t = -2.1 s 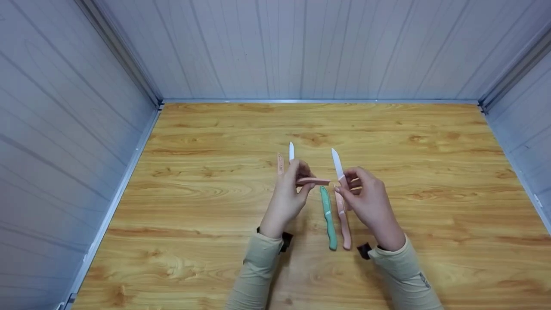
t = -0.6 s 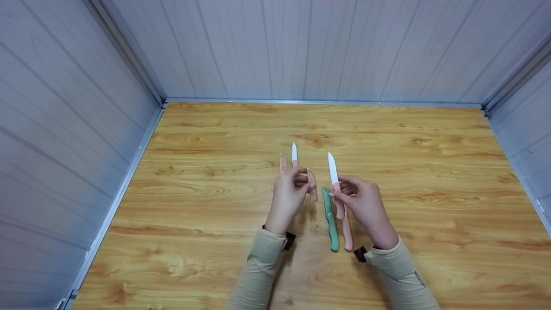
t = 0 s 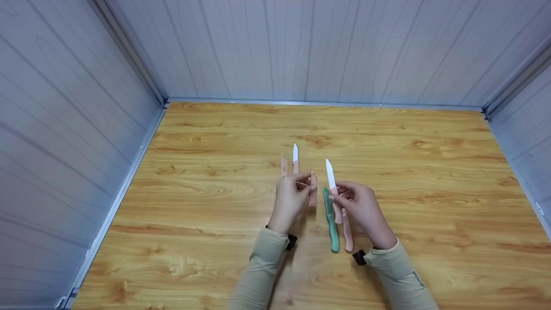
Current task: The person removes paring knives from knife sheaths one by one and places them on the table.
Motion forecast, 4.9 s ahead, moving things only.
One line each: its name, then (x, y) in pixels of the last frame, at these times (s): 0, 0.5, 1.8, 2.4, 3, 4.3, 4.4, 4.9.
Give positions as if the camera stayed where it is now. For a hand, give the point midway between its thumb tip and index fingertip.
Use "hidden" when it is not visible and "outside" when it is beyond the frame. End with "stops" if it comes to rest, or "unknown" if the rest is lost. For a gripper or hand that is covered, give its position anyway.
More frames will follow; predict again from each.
pink paring knife with white blade: (334, 191) (332, 190) (325, 166) (320, 167) stops
pink knife sheath: (313, 189) (310, 191) (309, 169) stops
left hand: (310, 178) (308, 181) (305, 160) stops
right hand: (329, 187) (326, 187) (322, 163) (316, 164) stops

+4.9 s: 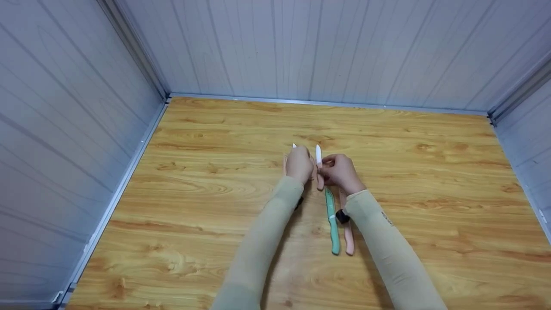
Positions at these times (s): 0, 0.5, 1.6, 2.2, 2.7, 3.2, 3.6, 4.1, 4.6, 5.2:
left hand: (307, 158) (307, 157) (307, 156) (315, 169) (316, 176) (314, 175) (319, 179) (323, 188) (332, 198) (335, 206)
right hand: (316, 164) (316, 164) (321, 162) (323, 165) (322, 173) (322, 192) (325, 209) (325, 234) (325, 249) (325, 250)

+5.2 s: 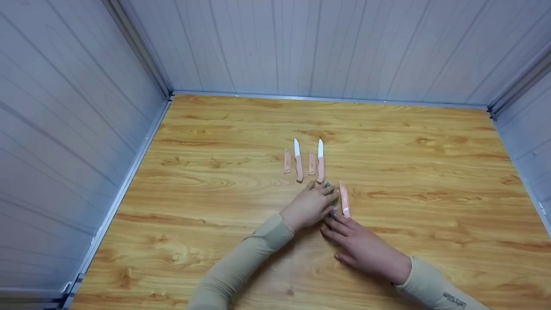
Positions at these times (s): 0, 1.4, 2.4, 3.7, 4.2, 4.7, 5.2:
green paring knife with white blade: (333, 213) (333, 213) (334, 214) (336, 208) (340, 204) (341, 196) (341, 192)
left hand: (335, 199) (334, 199) (332, 200) (337, 201) (336, 194) (333, 190) (337, 186)
right hand: (325, 241) (326, 233) (329, 232) (331, 226) (333, 224) (345, 211) (349, 201)

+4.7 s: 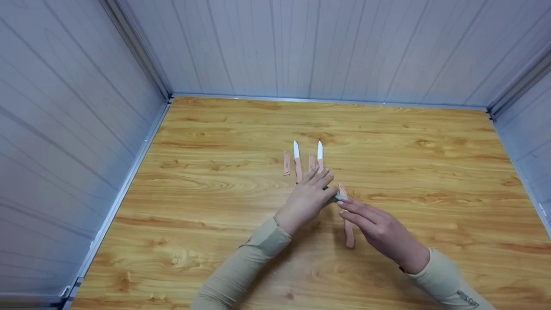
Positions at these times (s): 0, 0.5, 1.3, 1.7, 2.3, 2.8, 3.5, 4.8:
green paring knife with white blade: (340, 199) (341, 195) (339, 187) (337, 183) (335, 176) (334, 172) (335, 176) (337, 176)
green knife sheath: (330, 189) (335, 192) (333, 187) (331, 183) (331, 177) (328, 173) (329, 178) (329, 178)
left hand: (332, 192) (336, 188) (333, 179) (334, 177) (333, 173) (329, 168) (330, 173) (329, 174)
right hand: (344, 214) (348, 203) (339, 185) (337, 179) (338, 173) stops

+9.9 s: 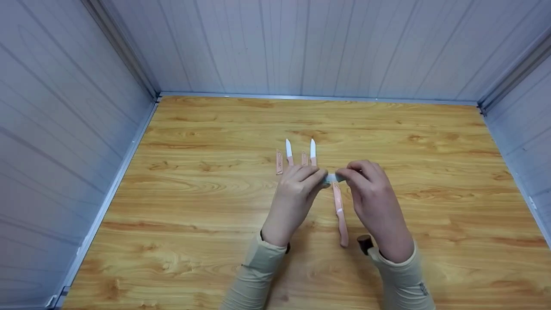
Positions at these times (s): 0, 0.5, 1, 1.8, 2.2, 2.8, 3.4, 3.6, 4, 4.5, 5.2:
green paring knife with white blade: (337, 177) (338, 178) (339, 177) (339, 177) (339, 177) (341, 177) (345, 177) (345, 177) (346, 177) (357, 173) (365, 171)
green knife sheath: (325, 179) (325, 179) (324, 179) (324, 179) (324, 179) (323, 179) (320, 178) (320, 178) (321, 179) (313, 176) (312, 175)
left hand: (325, 177) (325, 177) (324, 177) (324, 177) (325, 177) (323, 177) (322, 176) (322, 176) (323, 176) (315, 172) (314, 172)
right hand: (340, 174) (341, 174) (342, 174) (342, 174) (341, 174) (343, 175) (346, 174) (346, 174) (347, 174) (358, 171) (367, 169)

